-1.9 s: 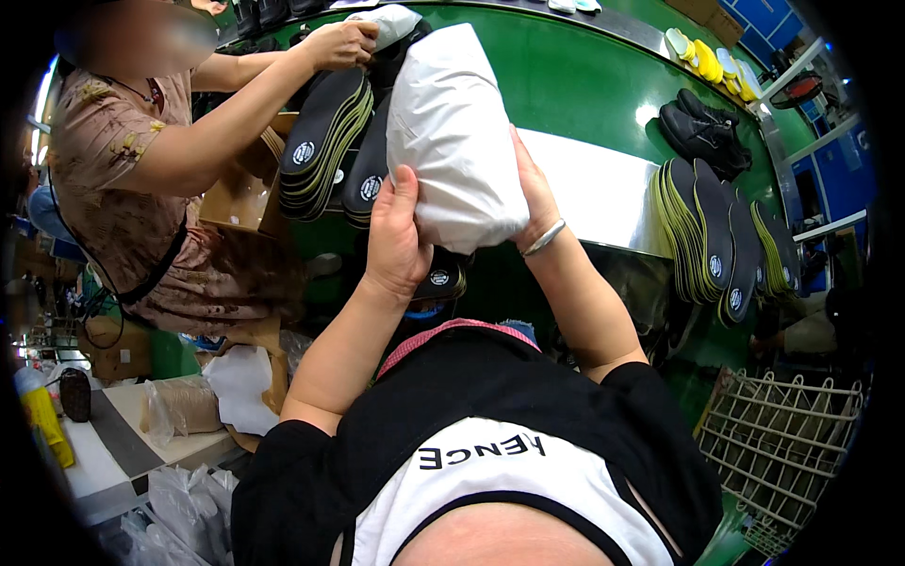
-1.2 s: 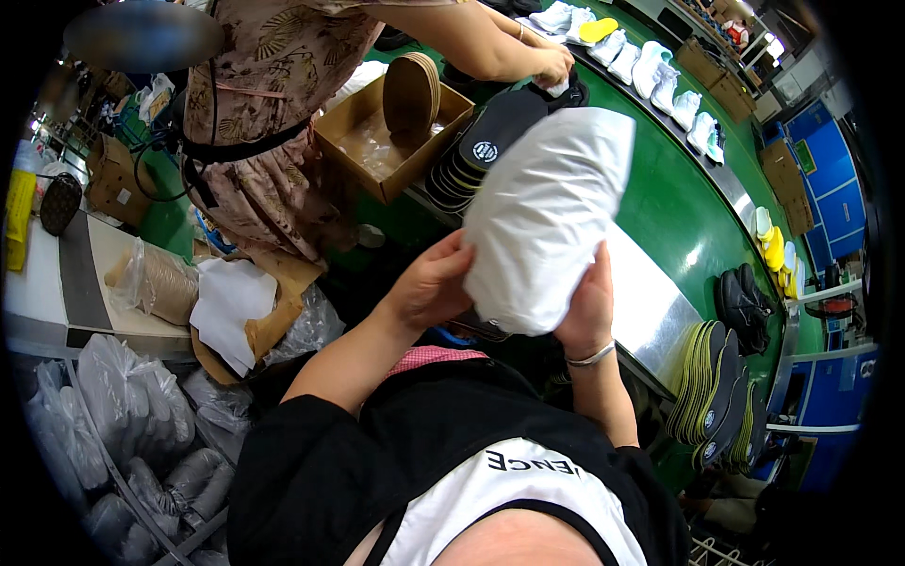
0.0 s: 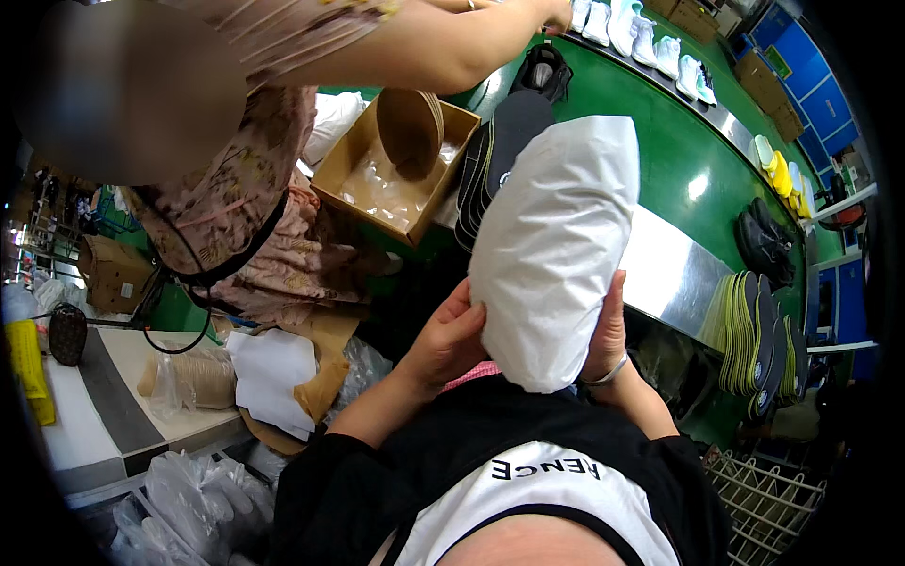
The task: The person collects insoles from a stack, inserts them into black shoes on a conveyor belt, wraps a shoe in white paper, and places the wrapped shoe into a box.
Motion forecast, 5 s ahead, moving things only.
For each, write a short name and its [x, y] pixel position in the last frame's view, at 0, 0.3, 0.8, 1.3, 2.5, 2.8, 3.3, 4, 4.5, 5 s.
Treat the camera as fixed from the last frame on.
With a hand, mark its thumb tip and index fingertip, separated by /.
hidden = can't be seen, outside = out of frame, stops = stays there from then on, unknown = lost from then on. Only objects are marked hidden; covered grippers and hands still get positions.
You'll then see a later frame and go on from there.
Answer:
cardboard shoe form wrapped in white paper: [554, 252] [600, 195] [333, 57] [283, 103] [355, 113] [389, 107] [456, 105] [443, 190] [455, 236] [442, 160]
left hand: [484, 303]/[503, 261] [552, 358]/[495, 226] [333, 112]/[294, 98] [285, 123]/[258, 118] [286, 186]/[328, 159] [340, 199]/[337, 161] [425, 211]/[370, 159] [399, 214]/[389, 190] [418, 228]/[416, 193] [386, 174]/[386, 156]
right hand: [630, 268]/[558, 249] [655, 238]/[605, 198] [612, 237]/[589, 216] [655, 352]/[648, 348] [488, 77]/[497, 56] [476, 98]/[453, 101] [488, 125]/[458, 106] [434, 160]/[456, 105] [472, 133]/[487, 154] [489, 136]/[455, 152]

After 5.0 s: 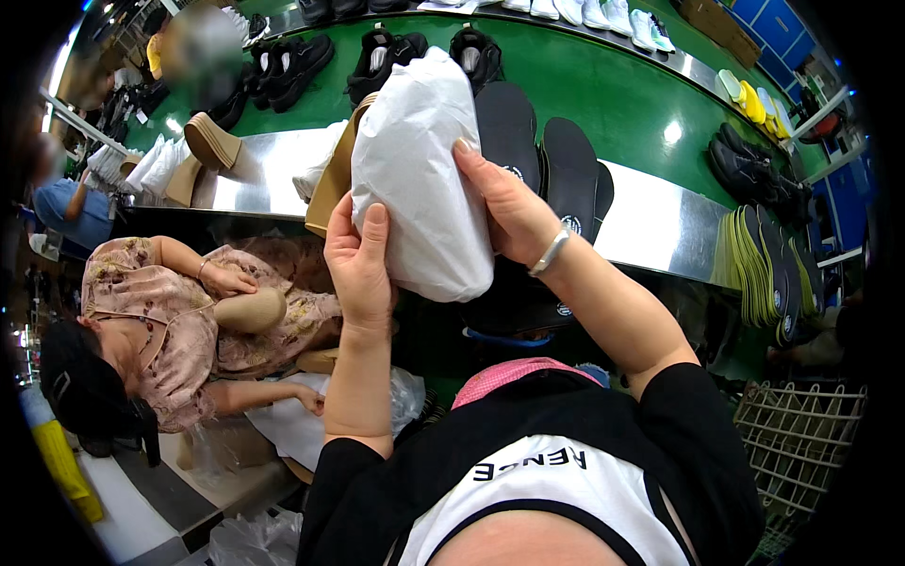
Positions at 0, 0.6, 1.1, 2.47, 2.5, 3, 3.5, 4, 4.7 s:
cardboard shoe form wrapped in white paper: [421, 177] [393, 131] [355, 140] [448, 487] [445, 486] [466, 489] [436, 496] hidden hidden
white wrapping paper sheet: hidden hidden hidden [309, 424] [309, 424] [309, 424] [302, 436] [318, 501] [374, 478]
left hand: [368, 205]/[363, 185] [454, 246]/[353, 181] [377, 202]/[309, 176] [451, 504]/[451, 501] [451, 503]/[451, 500] [472, 504]/[476, 505] [446, 513]/[448, 513] [333, 496]/[332, 486] [369, 489]/[371, 468]
right hand: [465, 141]/[432, 165] [427, 89]/[402, 108] [405, 107]/[390, 128] [425, 407]/[429, 403] [417, 406]/[420, 402] [340, 451]/[337, 442] [302, 440]/[301, 438] [359, 497]/[357, 499] [421, 458]/[386, 422]

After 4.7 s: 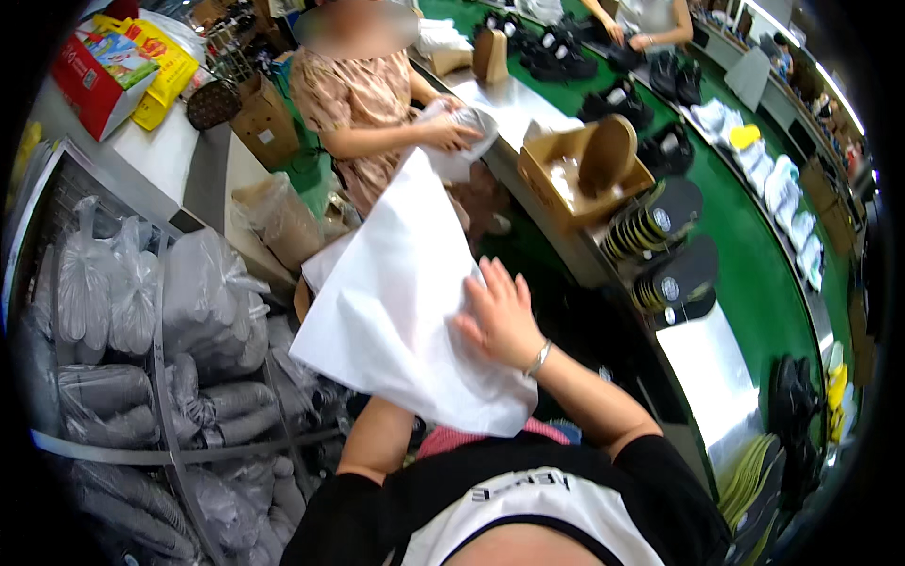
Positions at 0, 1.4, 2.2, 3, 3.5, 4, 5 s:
cardboard shoe form wrapped in white paper: hidden [507, 225] [576, 266] [657, 246] [597, 277] [611, 228] [548, 138]
white wrapping paper sheet: [407, 304] [531, 293] [571, 314] [678, 253] [603, 288] [613, 227] [548, 138]
left hand: [413, 291]/[432, 281] [502, 305]/[521, 273] [540, 305]/[540, 285] [542, 333]/[558, 335] [582, 308]/[629, 317] [539, 231]/[597, 241] [491, 109]/[476, 126]
right hand: [460, 321]/[472, 273] [575, 303]/[607, 248] [656, 365]/[628, 308] [672, 387]/[679, 353] [675, 370]/[652, 308] [627, 257]/[621, 223] [584, 425]/[581, 426]

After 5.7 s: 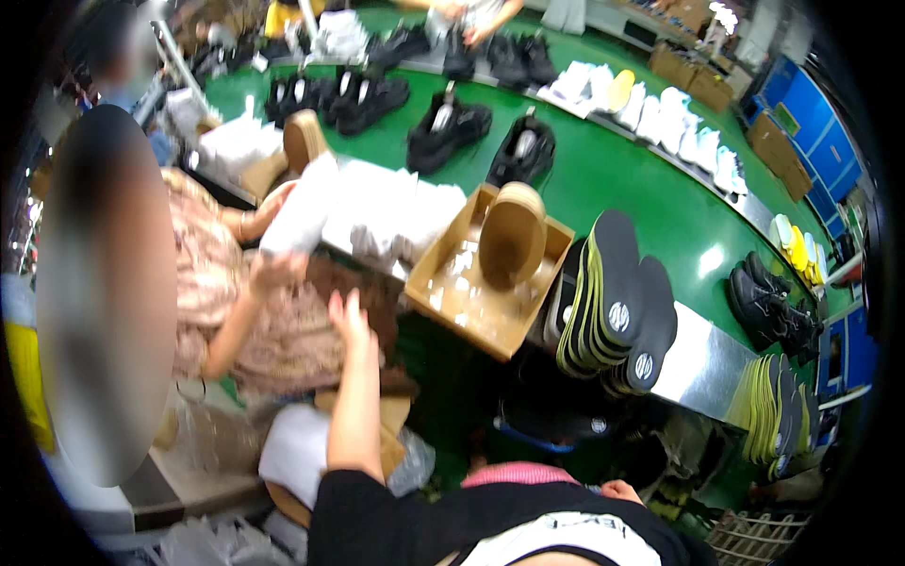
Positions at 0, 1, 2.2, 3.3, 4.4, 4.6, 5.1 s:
black sneaker, left foot: [751, 307] [751, 307] [740, 297] [683, 324] [695, 360] stops
black sneaker, right foot: [771, 287] [771, 287] [771, 287] [746, 323] [764, 354] stops

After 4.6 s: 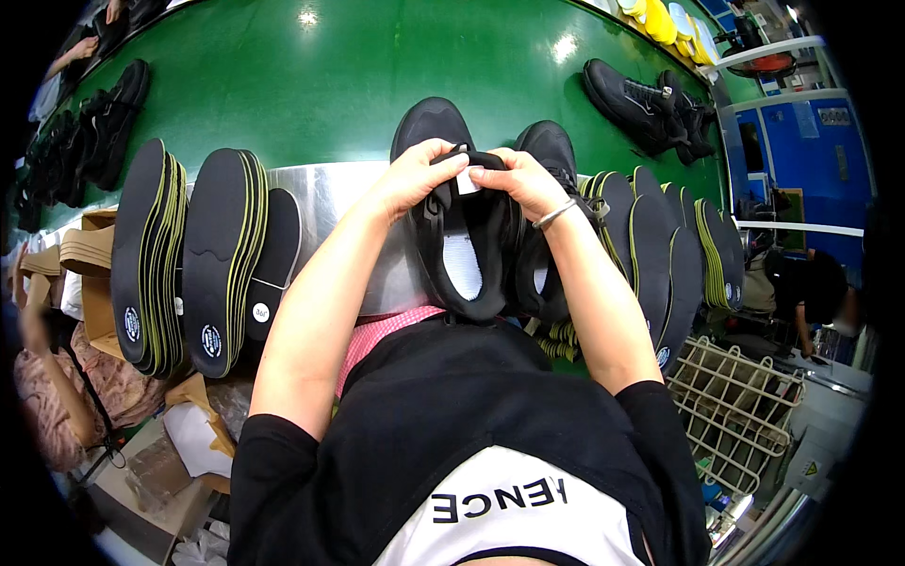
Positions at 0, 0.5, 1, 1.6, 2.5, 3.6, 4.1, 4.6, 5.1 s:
black sneaker, left foot: [452, 209] [453, 208] [445, 205] [451, 204] [446, 198] [425, 189] stops
black insole with yellow-green underside: [684, 294] [684, 294] [684, 294] [682, 283] [536, 246] [468, 218] [461, 203] [461, 204] [450, 222]
left hand: [467, 157]/[464, 159] [466, 156]/[463, 156] [443, 152]/[444, 149] [458, 155]/[452, 152] [435, 145]/[437, 147] [423, 142]/[421, 141] [425, 143]/[422, 141] [424, 143]/[421, 141] [416, 141]/[406, 134]
right hand: [472, 174]/[469, 173] [470, 170]/[467, 169] [462, 183]/[476, 157] [627, 270]/[656, 270] [548, 264]/[554, 258] [472, 240]/[488, 236] [468, 238]/[468, 233] [478, 248]/[475, 242] [477, 283]/[475, 265]

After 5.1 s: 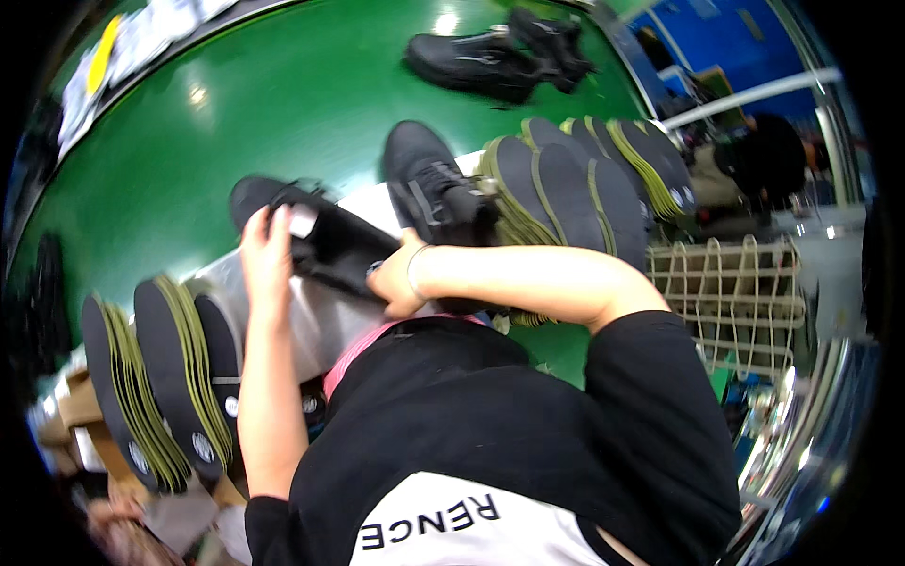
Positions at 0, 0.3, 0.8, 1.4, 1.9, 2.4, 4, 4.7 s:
black sneaker, left foot: [322, 241] [303, 254] [283, 237] stops
black sneaker, right foot: [438, 198] [438, 198] [448, 217] [435, 210] [443, 215] [419, 197] [429, 212] [427, 216]
black insole with yellow-green underside: [353, 262] [315, 283] [315, 283] [315, 283] [315, 283] [315, 283] hidden hidden
black insole with yellow-green underside: [619, 212] [619, 212] [614, 231] [629, 190] [572, 267] [551, 287] [464, 228] [461, 231]
left hand: [283, 208]/[278, 202] [268, 207]/[247, 186] [476, 215]/[481, 179] [448, 279]/[448, 268] [472, 202]/[452, 166] [480, 185]/[464, 184] [434, 179]/[434, 179] [432, 181]/[433, 181]
right hand: [399, 310]/[394, 292] [548, 200]/[555, 184] [603, 240]/[637, 221] [640, 209]/[648, 195] [594, 275]/[576, 284] [533, 278]/[537, 290] [470, 261]/[472, 255] [470, 255]/[468, 254]

